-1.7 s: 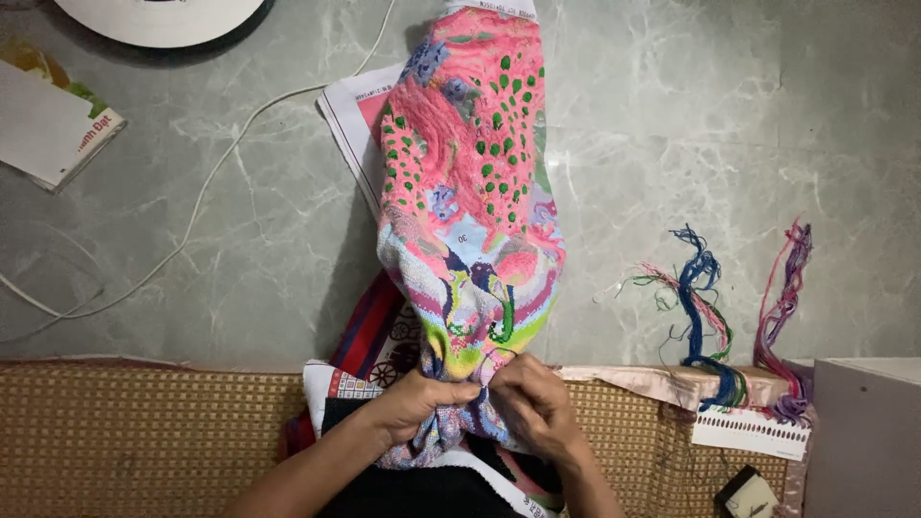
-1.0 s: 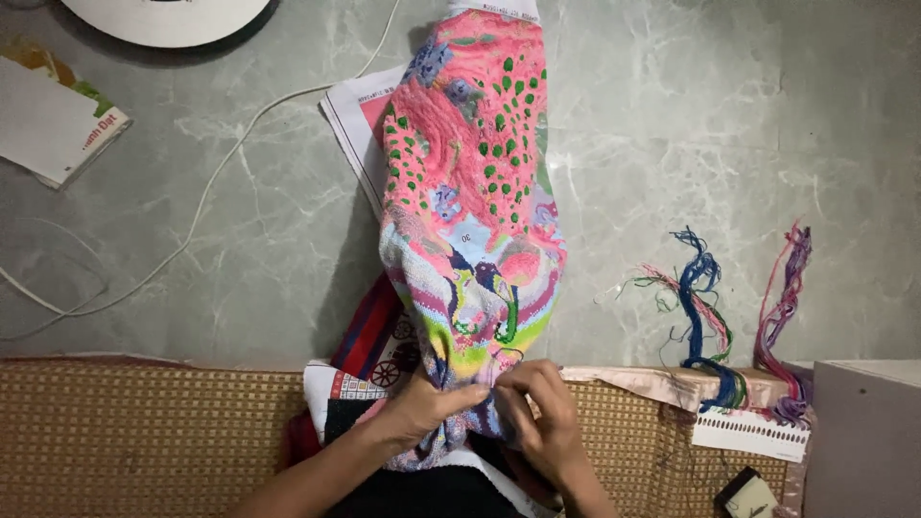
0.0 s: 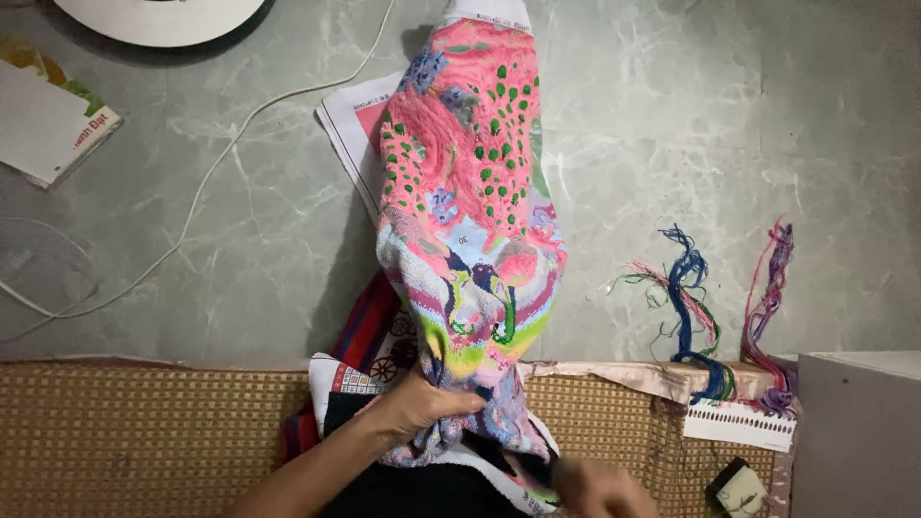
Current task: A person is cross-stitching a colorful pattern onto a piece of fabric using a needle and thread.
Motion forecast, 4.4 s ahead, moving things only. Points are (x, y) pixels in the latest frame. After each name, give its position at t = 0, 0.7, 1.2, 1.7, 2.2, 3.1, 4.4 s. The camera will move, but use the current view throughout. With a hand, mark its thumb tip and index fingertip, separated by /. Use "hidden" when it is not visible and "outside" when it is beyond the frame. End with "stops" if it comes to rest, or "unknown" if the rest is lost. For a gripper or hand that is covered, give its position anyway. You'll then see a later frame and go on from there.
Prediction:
needle with dark thread: (548, 462) (497, 393) (493, 390) stops
right hand: (567, 475)/(583, 503) (507, 405)/(501, 390) (502, 403)/(497, 386) (504, 405)/(497, 389) (500, 402)/(494, 390) (500, 391)/(498, 387) (507, 407)/(494, 387)

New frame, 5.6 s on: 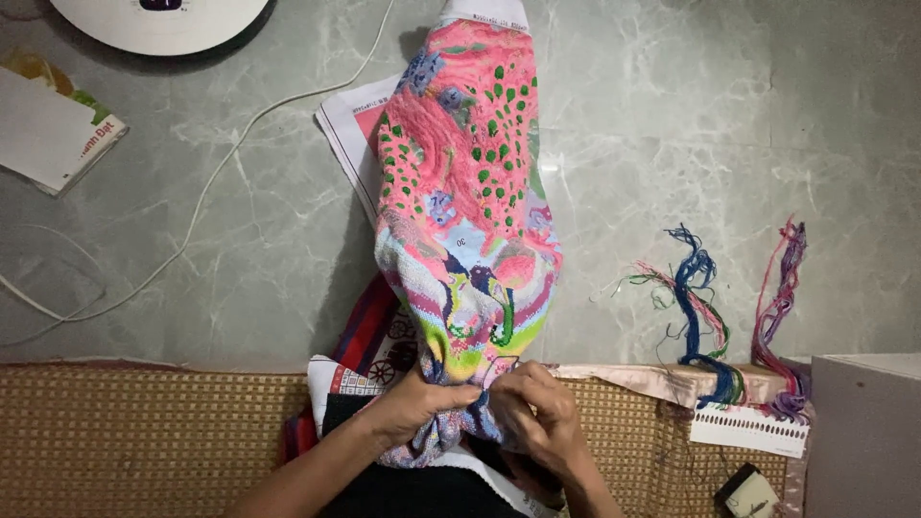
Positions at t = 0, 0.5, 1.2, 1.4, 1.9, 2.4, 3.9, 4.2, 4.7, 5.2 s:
needle with dark thread: (486, 388) (488, 390) (488, 413) (509, 435) (523, 414) (508, 451) (489, 392) stops
right hand: (502, 404)/(492, 390) (498, 400)/(497, 398) (485, 426)/(491, 425) (521, 460)/(533, 469) (533, 425)/(523, 419) (510, 472)/(505, 470) (499, 408)/(493, 388) stops

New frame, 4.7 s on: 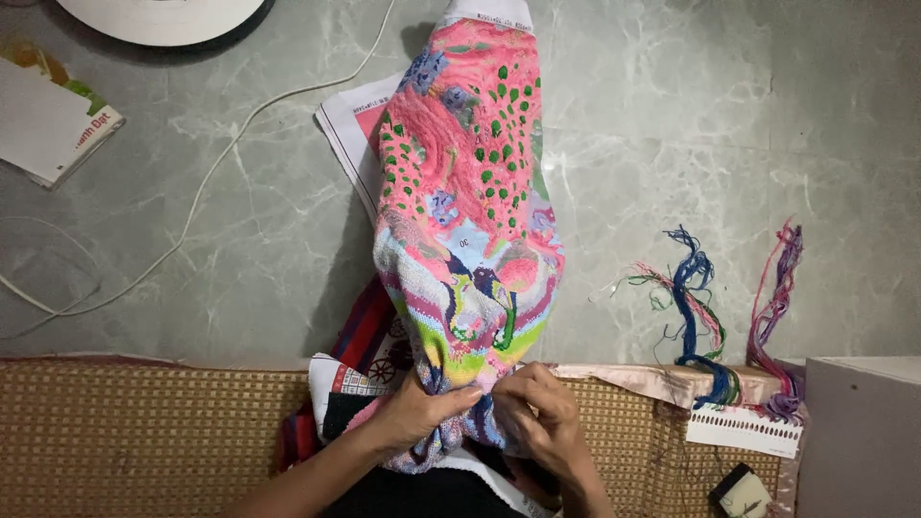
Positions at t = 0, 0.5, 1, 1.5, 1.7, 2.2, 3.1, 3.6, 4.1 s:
needle with dark thread: (489, 391) (491, 394) (477, 398) (557, 349) (543, 347) (494, 394) stops
left hand: (474, 396)/(483, 360) (476, 400)/(489, 361) (480, 414)/(489, 371) (477, 413)/(490, 365) (477, 410)/(488, 362) (478, 403)/(486, 371) stops
right hand: (503, 406)/(493, 393) (501, 403)/(495, 391) (482, 408)/(481, 387) (608, 334)/(606, 330) (573, 355)/(571, 349) (510, 415)/(497, 392) (499, 408)/(493, 385) (507, 413)/(499, 393) (507, 412)/(497, 393)

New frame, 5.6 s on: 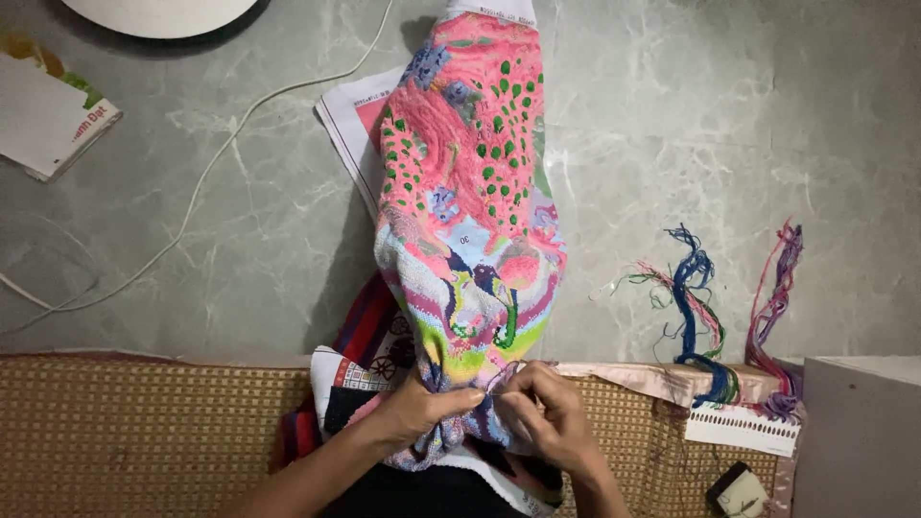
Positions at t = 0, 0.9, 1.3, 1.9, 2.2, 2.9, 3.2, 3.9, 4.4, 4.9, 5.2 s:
needle with dark thread: (492, 391) (482, 410) (501, 454) (509, 402) (500, 397) (493, 395) (492, 390) (489, 395) (490, 396) (497, 395) (478, 399)
left hand: (474, 398)/(484, 351) (478, 412)/(492, 378) (477, 409)/(488, 371) (477, 410)/(490, 375) (479, 412)/(486, 377) (478, 410)/(480, 366) (475, 400)/(481, 367) (475, 401)/(491, 377) (476, 400)/(488, 385) (481, 413)/(491, 369) (481, 414)/(488, 367)
right hand: (503, 398)/(505, 404) (483, 410)/(491, 414) (492, 484)/(506, 499) (516, 421)/(511, 407) (508, 415)/(504, 394) (497, 409)/(493, 387) (501, 404)/(497, 390) (500, 402)/(496, 396) (500, 404)/(495, 398) (506, 407)/(501, 392) (486, 406)/(481, 388)

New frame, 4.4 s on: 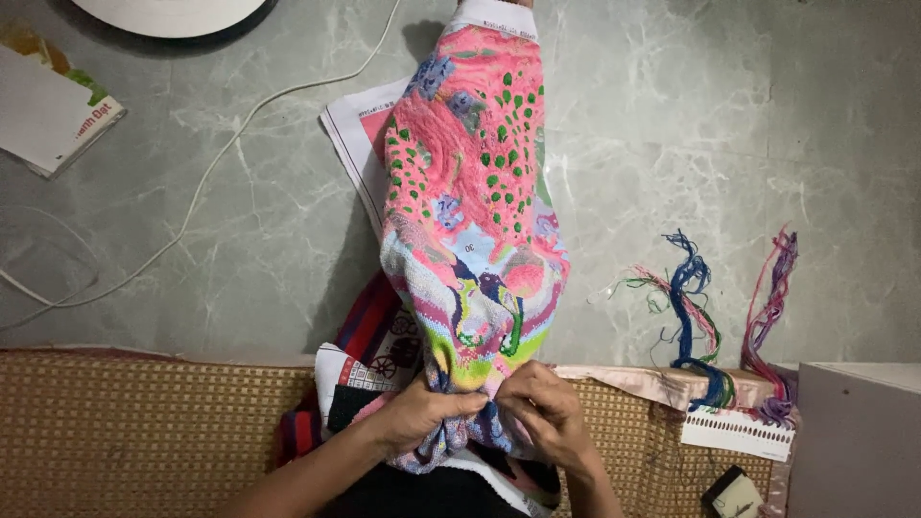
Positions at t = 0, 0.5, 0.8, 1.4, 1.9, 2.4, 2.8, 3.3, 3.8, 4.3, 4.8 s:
needle with dark thread: (492, 399) (500, 398) (482, 401) (552, 365) (498, 397) stops
left hand: (479, 403)/(491, 388) (484, 415)/(494, 371) (483, 416)/(490, 370) (485, 420)/(496, 374) (482, 406)/(491, 370) (480, 405)/(490, 368) (481, 406)/(485, 361) (481, 401)/(487, 365) stops
right hand: (502, 406)/(498, 401) (509, 409)/(504, 394) (490, 408)/(485, 390) (600, 358)/(604, 353) (511, 417)/(504, 397) (510, 414)/(502, 396) (509, 411)/(502, 395) (511, 410)/(502, 392) (512, 415)/(497, 395) (505, 413)/(500, 403) (502, 405)/(497, 397)

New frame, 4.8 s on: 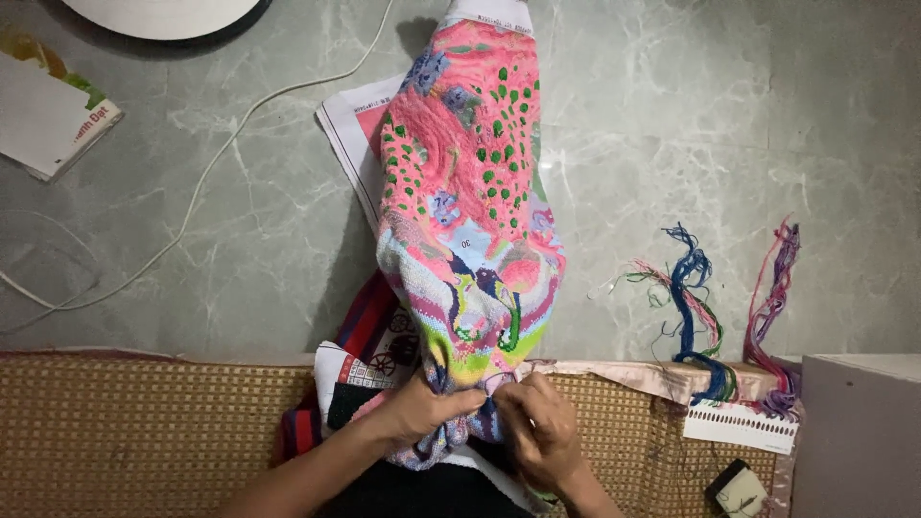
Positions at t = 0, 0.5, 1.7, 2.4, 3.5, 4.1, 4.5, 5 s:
needle with dark thread: (491, 396) (494, 396) (546, 453) (499, 397) (492, 394) (493, 396) (496, 397) (481, 399)
right hand: (501, 404)/(495, 396) (500, 402)/(500, 402) (561, 480)/(573, 492) (510, 417)/(503, 393) (504, 407)/(496, 389) (504, 404)/(494, 392) (506, 403)/(499, 393) (486, 405)/(486, 387)

